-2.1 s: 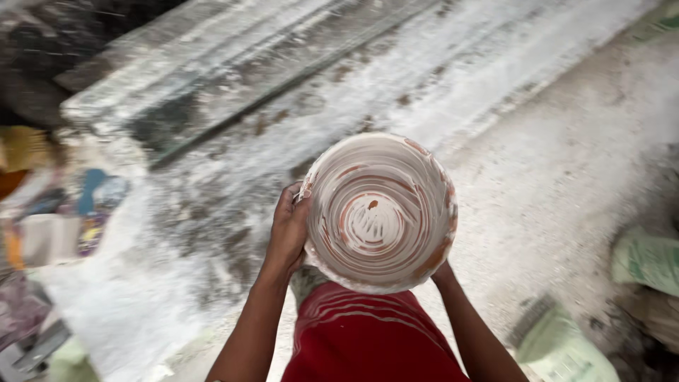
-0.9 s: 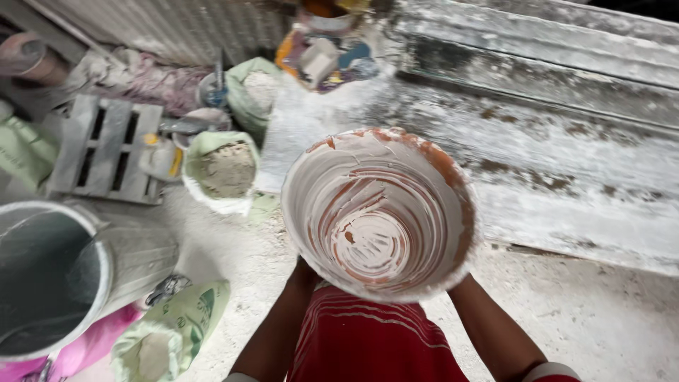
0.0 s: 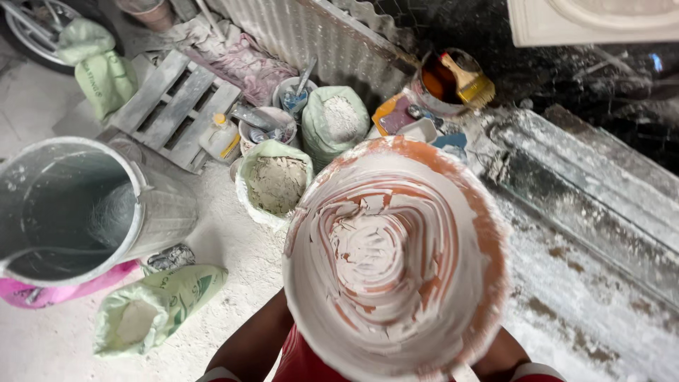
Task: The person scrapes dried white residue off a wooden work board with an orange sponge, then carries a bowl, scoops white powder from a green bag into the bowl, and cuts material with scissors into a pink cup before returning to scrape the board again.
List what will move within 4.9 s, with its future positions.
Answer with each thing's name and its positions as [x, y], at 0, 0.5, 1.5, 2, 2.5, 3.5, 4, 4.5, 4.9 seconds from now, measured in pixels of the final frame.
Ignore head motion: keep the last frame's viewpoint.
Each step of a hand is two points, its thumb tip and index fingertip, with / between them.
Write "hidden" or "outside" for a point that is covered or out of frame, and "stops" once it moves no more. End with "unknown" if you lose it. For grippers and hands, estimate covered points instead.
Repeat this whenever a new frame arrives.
orange plaster-coated bucket: [395, 258] [379, 221] [260, 160] [266, 151] [285, 145] [339, 198] [393, 231] outside outside
left hand: [336, 218]/[360, 213] [322, 203]/[350, 202] [208, 167]/[212, 159] [292, 167]/[265, 131] [276, 173]/[252, 123] [268, 167]/[292, 161] [349, 198]/[355, 185] [503, 347]/[497, 335] outside
right hand: [427, 229]/[413, 208] [414, 214]/[401, 197] [318, 143]/[301, 151] [335, 152]/[318, 151] [353, 161]/[337, 157] [386, 223]/[398, 203] [422, 270]/[443, 259] outside outside

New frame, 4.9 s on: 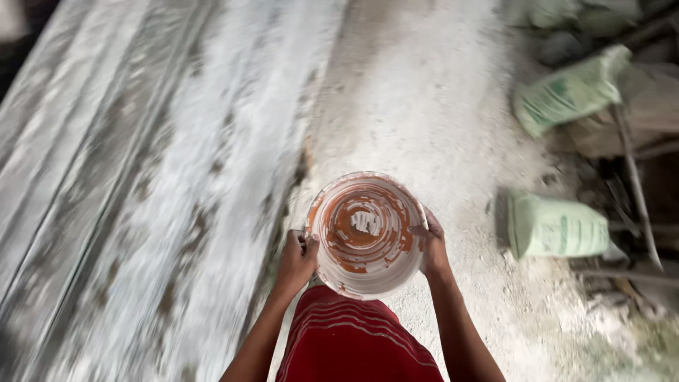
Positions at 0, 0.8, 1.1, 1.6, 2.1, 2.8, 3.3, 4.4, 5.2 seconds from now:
orange plaster-coated bucket: [366, 235] [491, 17] outside outside outside outside outside outside outside
left hand: [318, 239]/[308, 242] [451, 13]/[447, 4] outside outside outside outside outside outside outside
right hand: [413, 232]/[413, 203] [516, 51]/[524, 40] outside outside outside outside outside outside outside

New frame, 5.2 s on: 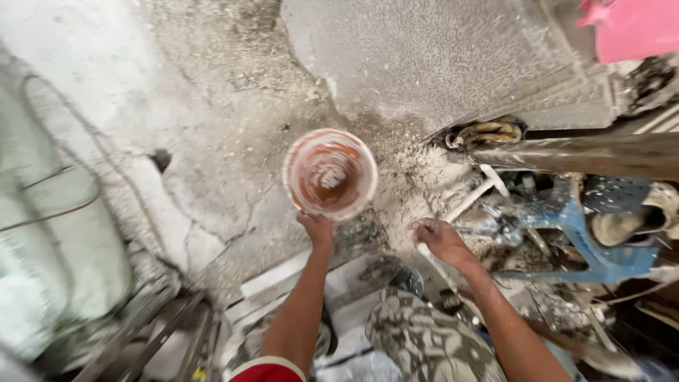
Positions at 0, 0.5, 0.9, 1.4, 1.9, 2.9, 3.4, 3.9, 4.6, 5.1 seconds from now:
orange plaster-coated bucket: [330, 175] [320, 147] stops
pink plastic dipper cup: [637, 27] [637, 27] [637, 27] [459, 75] [460, 183] [462, 186] [461, 187] [469, 193] stops
left hand: [317, 207]/[301, 201] [352, 154]/[353, 155] [554, 2]/outside [409, 159]/[410, 135] [425, 206]/[421, 202] [416, 206]/[419, 194] [417, 205]/[421, 203] [434, 205]/[424, 209] [435, 206]/[426, 209] [440, 204]/[424, 211]
right hand: [417, 226]/[412, 227] [401, 212]/[401, 213] [428, 233]/[416, 222] [475, 249]/[460, 240] [485, 189]/[489, 186] [507, 203]/[504, 189] [507, 207]/[504, 192] [507, 207]/[503, 191] [510, 212]/[506, 195] [510, 212]/[504, 196]

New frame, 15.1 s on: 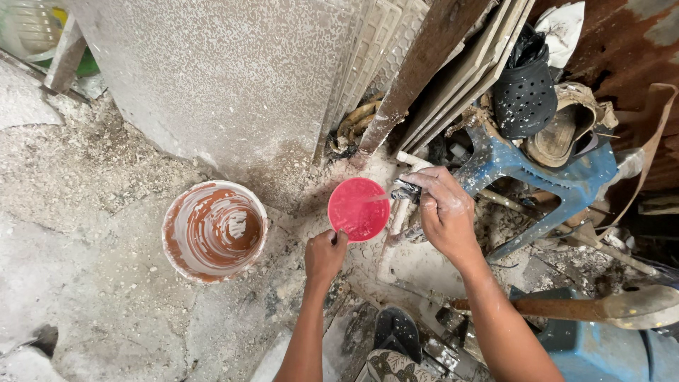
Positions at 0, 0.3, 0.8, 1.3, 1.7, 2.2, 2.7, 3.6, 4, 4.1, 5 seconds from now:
pink plastic dipper cup: [359, 209] [361, 210] [363, 209] [365, 205] [341, 204] [249, 213] [197, 252] [142, 272] [188, 234] [199, 227] [377, 198]
left hand: [344, 231]/[337, 248] [346, 231]/[338, 246] [348, 230]/[341, 247] [350, 229]/[345, 237] [325, 230]/[321, 247] [255, 247]/[254, 258] [214, 276]/[215, 288] [199, 288]/[184, 294] [223, 267]/[204, 260] [229, 261]/[209, 252] [365, 233]/[357, 234]
right hand: [431, 192]/[407, 177] [433, 192]/[410, 177] [433, 192]/[411, 182] [437, 205]/[424, 211] [436, 198]/[424, 208] [445, 190]/[428, 198] [280, 246]/[276, 240] [262, 253]/[260, 249] [292, 242]/[289, 236] [321, 242]/[312, 231] [400, 173]/[396, 161]

